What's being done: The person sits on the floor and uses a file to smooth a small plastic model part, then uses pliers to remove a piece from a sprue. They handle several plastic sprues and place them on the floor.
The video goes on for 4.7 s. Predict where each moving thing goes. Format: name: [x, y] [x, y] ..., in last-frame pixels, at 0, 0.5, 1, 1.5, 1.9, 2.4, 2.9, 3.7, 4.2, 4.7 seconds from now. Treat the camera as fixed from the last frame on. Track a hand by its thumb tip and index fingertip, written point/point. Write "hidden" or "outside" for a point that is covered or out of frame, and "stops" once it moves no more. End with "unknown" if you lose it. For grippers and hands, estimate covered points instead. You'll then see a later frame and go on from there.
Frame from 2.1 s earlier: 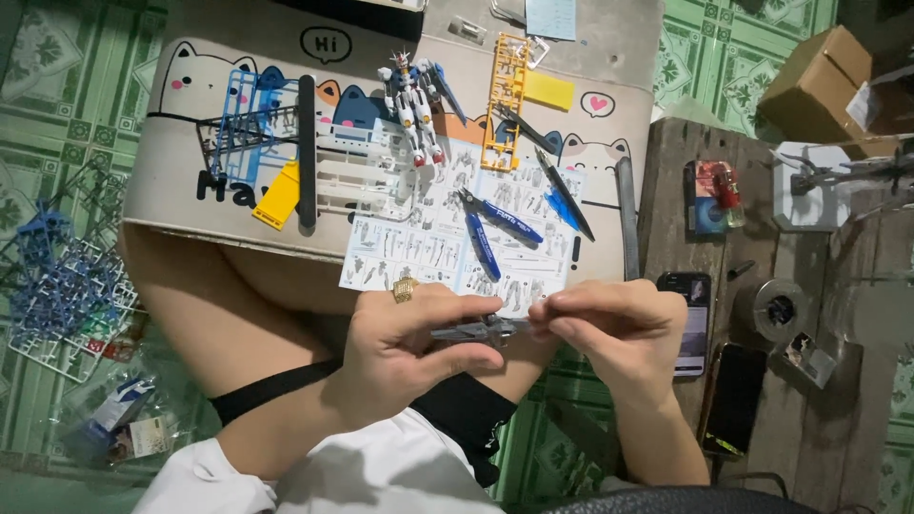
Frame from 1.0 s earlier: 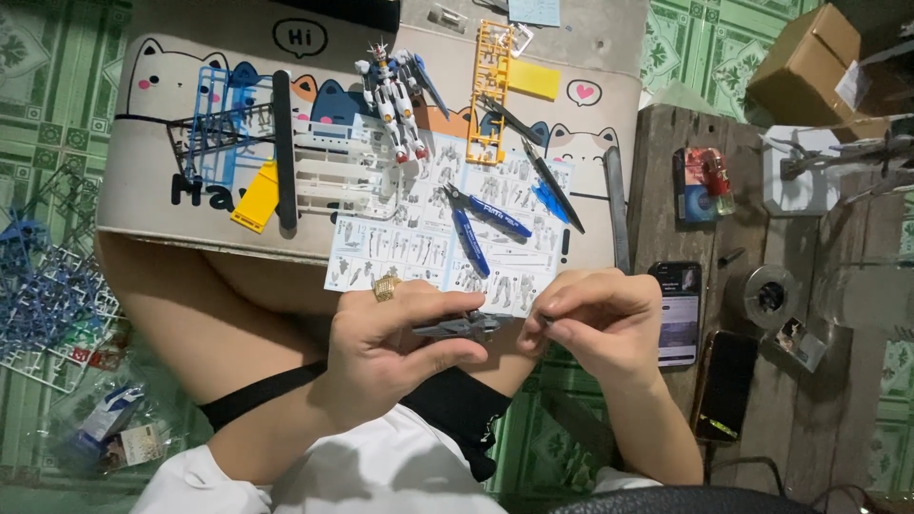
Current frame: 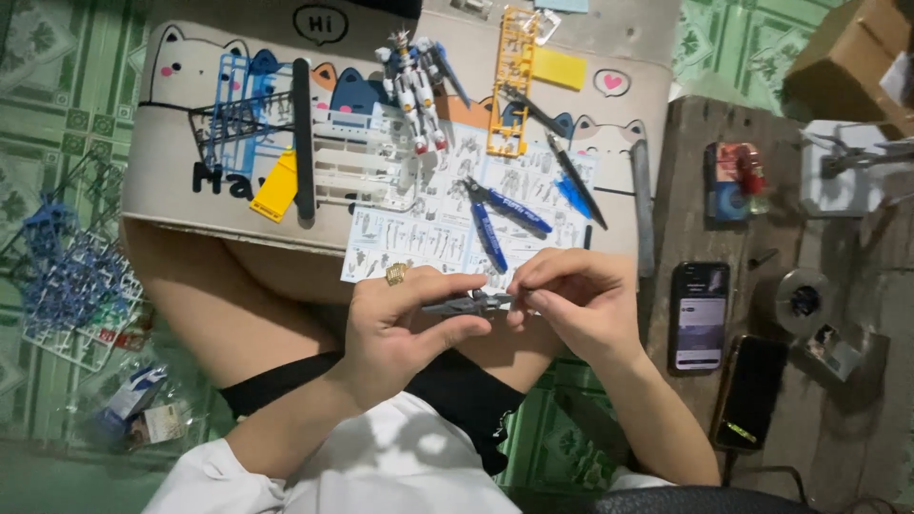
gray plastic model part: [468, 303] [471, 305] [473, 307] [474, 306] [477, 304] [475, 311] [451, 330] [469, 323] [474, 338] [479, 346]
left hand: [489, 325]/[481, 279] [455, 299]/[465, 291] [482, 319]/[486, 317] [483, 319]/[486, 315] [487, 315]/[488, 316] [485, 324]/[485, 324] [469, 322]/[484, 313] [490, 333]/[486, 297] [499, 347]/[485, 296] [494, 343]/[486, 300]
right hand: [530, 297]/[530, 286] [506, 307]/[501, 295] [499, 329]/[497, 315] [501, 323]/[493, 312] [505, 321]/[499, 310] [497, 331]/[497, 322] [509, 329]/[514, 327] [513, 303]/[506, 307] [494, 328]/[508, 311] [486, 340]/[504, 313]

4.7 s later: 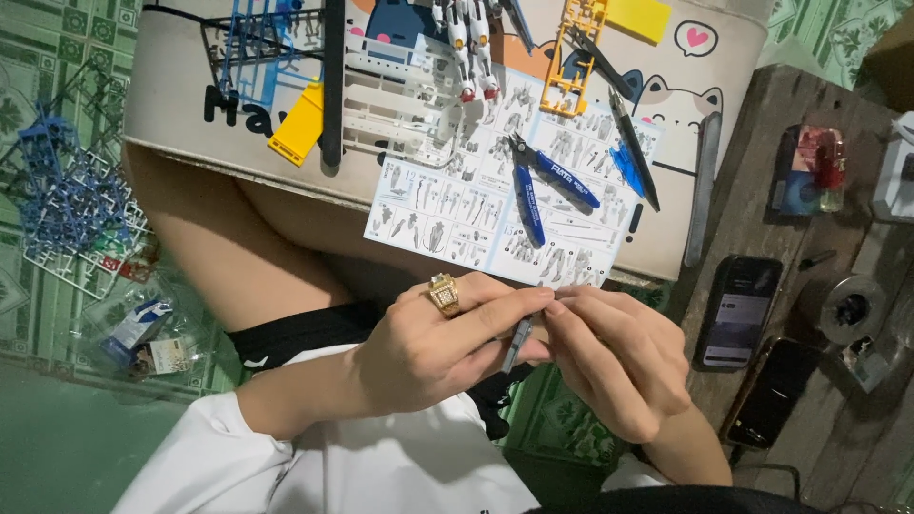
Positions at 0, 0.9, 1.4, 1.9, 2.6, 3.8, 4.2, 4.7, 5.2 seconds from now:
gray plastic model part: [518, 340] [518, 317] [521, 321] [536, 275] [479, 253] [465, 260] [500, 300] [502, 315] [501, 316]
translucent blue blade piece: [626, 170] [626, 170] [626, 170] [626, 170] [626, 170] [659, 175] [599, 362] [576, 381] [565, 372]
left hand: [537, 340]/[540, 293] [525, 331]/[530, 297] [516, 334]/[534, 308] [520, 277]/[543, 263] [490, 259]/[494, 234] [474, 274]/[492, 254] [498, 313]/[519, 286] [505, 327]/[525, 305] [504, 327]/[524, 308]
right hand: [523, 331]/[551, 306] [543, 329]/[556, 301] [542, 329]/[555, 307] [541, 283]/[536, 274] [562, 209]/[556, 203] [643, 174]/[644, 164] [604, 303]/[588, 294] [601, 318]/[577, 301] [585, 312]/[569, 299]

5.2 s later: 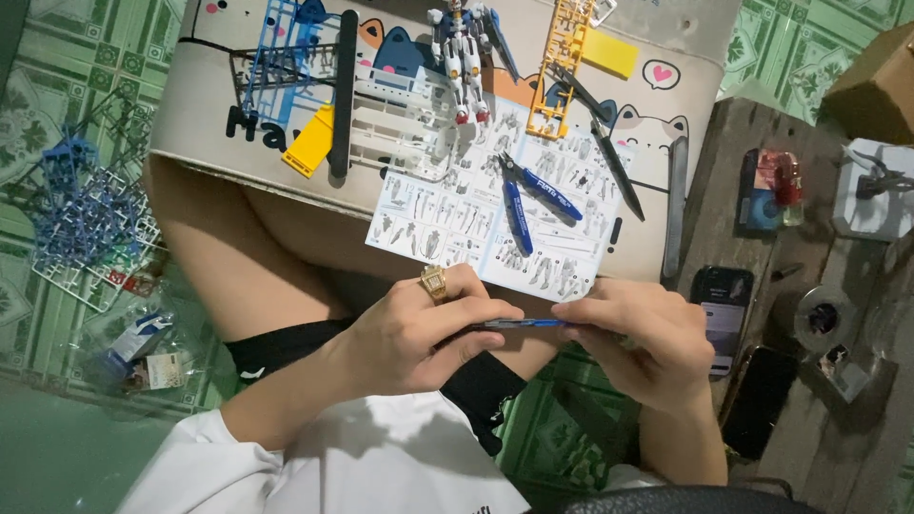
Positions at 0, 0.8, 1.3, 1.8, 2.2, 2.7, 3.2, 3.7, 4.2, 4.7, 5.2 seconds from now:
gray plastic model part: [498, 324] [490, 328] [486, 311] [485, 326] [479, 320] [475, 294] [480, 217] [478, 226] [448, 242] [421, 230] [430, 226]
translucent blue blade piece: [543, 323] [527, 328] [523, 317] [518, 329] [512, 326] [515, 299] [493, 172] [440, 191] [413, 194] [405, 201] [444, 181]
left hand: [501, 334]/[519, 317] [501, 337]/[516, 322] [486, 317]/[487, 318] [493, 339]/[485, 331] [480, 339]/[483, 336] [491, 302]/[498, 315] [476, 228]/[499, 223] [487, 243]/[489, 224] [445, 243]/[452, 227] [436, 257]/[434, 225] [449, 230]/[436, 210]
right hand: [573, 320]/[558, 308] [559, 325]/[545, 316] [563, 314]/[545, 310] [549, 321]/[527, 320] [535, 330]/[541, 333] [547, 297]/[527, 302] [622, 206]/[602, 183] [630, 227]/[611, 197] [639, 186]/[632, 167] [593, 185]/[588, 175] [610, 170]/[607, 162]

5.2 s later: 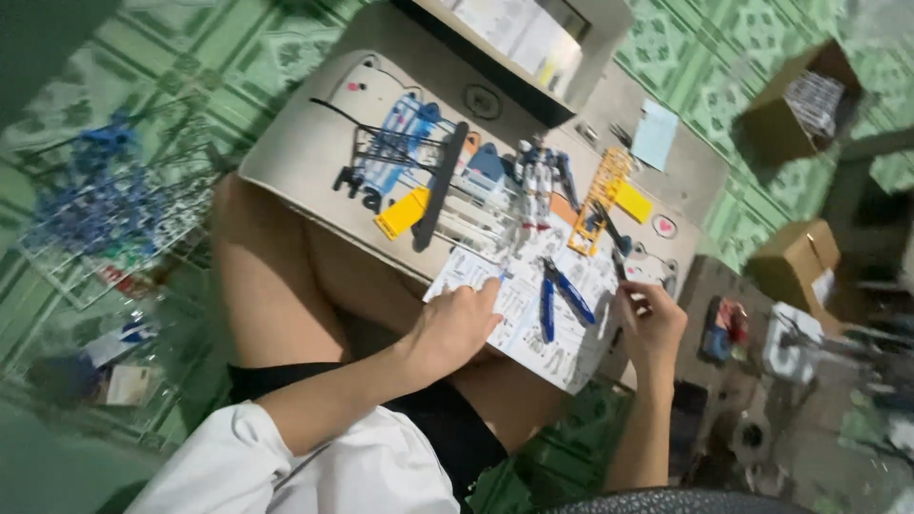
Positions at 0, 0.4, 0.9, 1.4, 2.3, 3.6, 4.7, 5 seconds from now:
translucent blue sprue: [397, 140] [397, 140] [397, 140] [397, 140] [314, 110] [382, 167] stops
small black sprue: [393, 151] [393, 151] [393, 151] [393, 151] [393, 151] [470, 256] [518, 331] [532, 336]
left hand: [496, 316]/[485, 296] [505, 301]/[494, 286] [430, 285]/[422, 274] [395, 219]/[359, 157] [291, 148]/[271, 123] [368, 212]/[340, 172] [365, 236]/[347, 201] [307, 278]/[284, 241]
right hand: [627, 291]/[625, 284] [647, 254]/[646, 246] [662, 286]/[672, 270] [578, 390]/[587, 366] [399, 228]/[401, 197] [482, 280]/[574, 246] [529, 356]/[559, 334] [543, 360]/[575, 340]

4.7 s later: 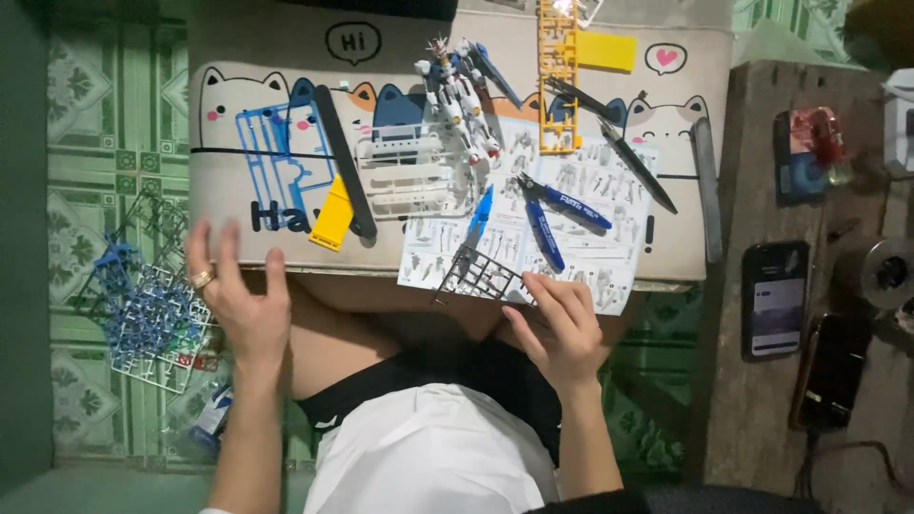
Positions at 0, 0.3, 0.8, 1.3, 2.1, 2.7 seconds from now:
small black sprue: [486, 281] [499, 283] [506, 302] [516, 276] [523, 271] hidden
left hand: [278, 247]/[239, 221] [274, 299]/[227, 278] [281, 304]/[231, 284] [308, 356]/[264, 324] [327, 403]/[311, 360] [308, 451]/[342, 402]
right hand: [506, 306]/[525, 273] [520, 306]/[544, 275] [522, 314]/[549, 286] [543, 296]/[558, 266] [556, 318]/[570, 289] [527, 393]/[531, 358]

